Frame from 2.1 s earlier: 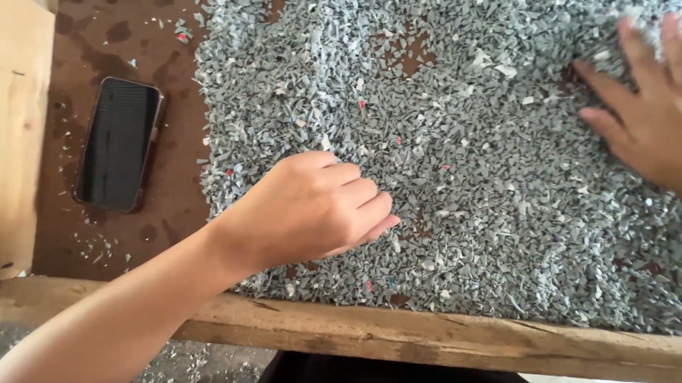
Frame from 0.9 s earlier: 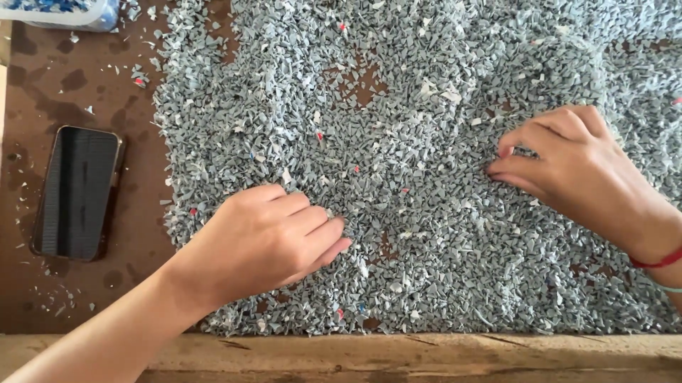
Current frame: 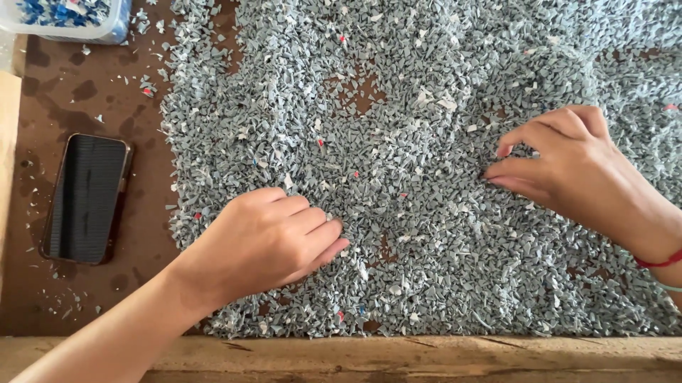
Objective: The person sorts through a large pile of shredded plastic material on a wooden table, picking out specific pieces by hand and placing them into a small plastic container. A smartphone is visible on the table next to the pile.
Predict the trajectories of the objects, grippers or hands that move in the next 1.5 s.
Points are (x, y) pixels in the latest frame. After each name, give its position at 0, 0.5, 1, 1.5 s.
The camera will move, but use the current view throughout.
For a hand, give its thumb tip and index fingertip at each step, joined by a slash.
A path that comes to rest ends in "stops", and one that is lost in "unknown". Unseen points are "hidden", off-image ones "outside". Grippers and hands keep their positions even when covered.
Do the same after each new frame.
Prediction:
left hand: (345, 238)/(309, 246) (346, 240)/(313, 244) (381, 255)/(371, 259) (585, 259)/(601, 250)
right hand: (504, 192)/(493, 172) (563, 134)/(562, 129) outside outside

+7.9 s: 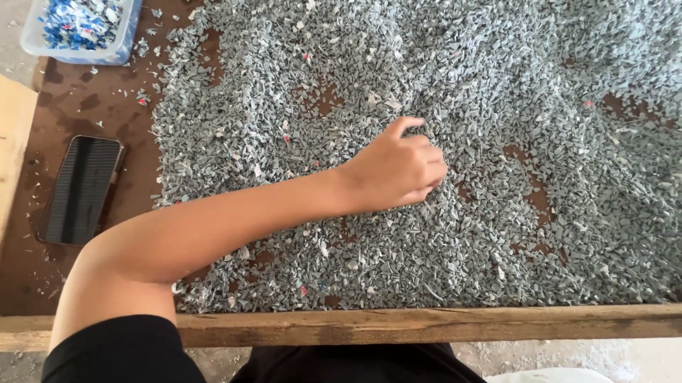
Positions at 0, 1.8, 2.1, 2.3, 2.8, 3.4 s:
left hand: (433, 178)/(430, 183) outside (78, 6)/(79, 8) (91, 11)/(93, 18) (156, 43)/(164, 91) (268, 261)/(277, 252)

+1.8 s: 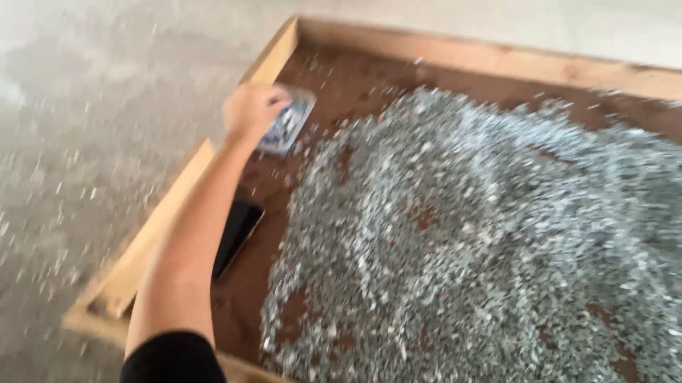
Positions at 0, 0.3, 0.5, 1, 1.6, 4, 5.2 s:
left hand: (288, 102)/(285, 100) (255, 110)/(254, 111) (258, 113)/(258, 117) (315, 156)/(306, 186) (361, 353)/(367, 346) outside unknown

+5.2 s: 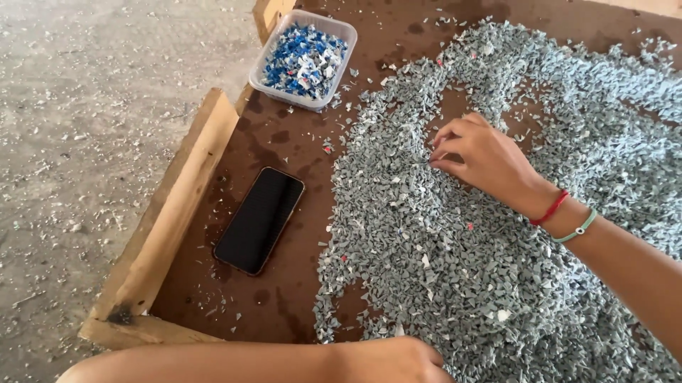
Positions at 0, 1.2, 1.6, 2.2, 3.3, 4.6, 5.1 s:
right hand: (434, 169)/(439, 160) (326, 40)/(325, 49) (457, 207)/(441, 185) (662, 265)/(631, 221) (559, 194)/(551, 167) (524, 167)/(522, 162) (527, 182)/(515, 167)

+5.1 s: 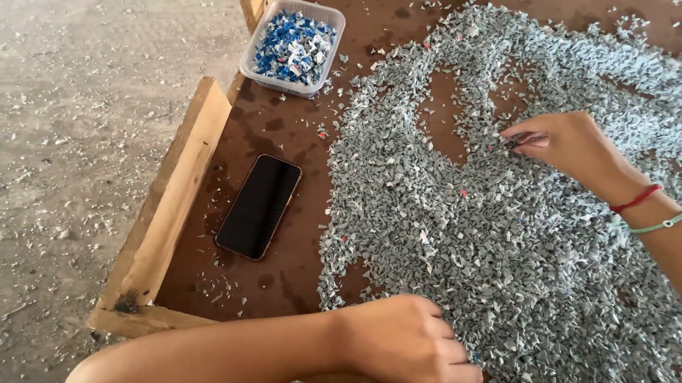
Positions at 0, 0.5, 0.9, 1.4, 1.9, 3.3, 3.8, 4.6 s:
small pale plastic flake: (505, 139) (512, 145) (513, 133) (325, 13) (343, 25) hidden hidden hidden
left hand: (464, 367)/(452, 368) (463, 362)/(451, 369) (466, 368)/(449, 367) (459, 360)/(438, 357) (460, 365)/(436, 354) (477, 374)/(445, 358) (477, 378)/(447, 361) (476, 369)/(444, 357)
right hand: (517, 151)/(505, 137) (520, 146)/(517, 141) (518, 134)/(517, 133) (326, 15)/(327, 13) (344, 18)/(344, 17) (497, 139)/(495, 139) (512, 126)/(508, 129) (489, 143)/(489, 138)

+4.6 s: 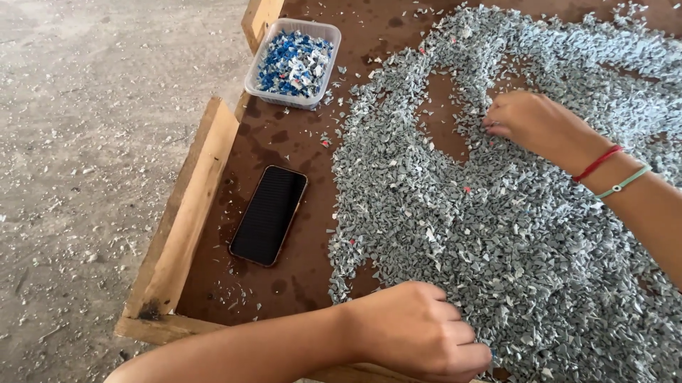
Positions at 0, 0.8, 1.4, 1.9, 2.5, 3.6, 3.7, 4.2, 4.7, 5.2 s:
small whitish plastic flake: hidden hidden hidden (427, 141) (428, 136) (434, 129) (430, 135) (429, 132) (295, 58) hidden
left hand: (485, 361)/(454, 351) (490, 366)/(466, 355) (476, 348)/(466, 340) (478, 357)/(477, 347) (478, 346)/(479, 350) (478, 344)/(468, 349) (479, 346)/(467, 350) (477, 343)/(470, 349) (473, 344)/(462, 336) (479, 353)/(464, 340)
right hand: (490, 138)/(489, 134) (421, 68)/(424, 61) (299, 34)/(306, 34) (430, 140)/(426, 139) (439, 136)/(434, 135) (443, 131)/(440, 130) (438, 136)/(435, 134) (436, 134)/(430, 131) (300, 56)/(297, 55) (305, 74)/(311, 70)

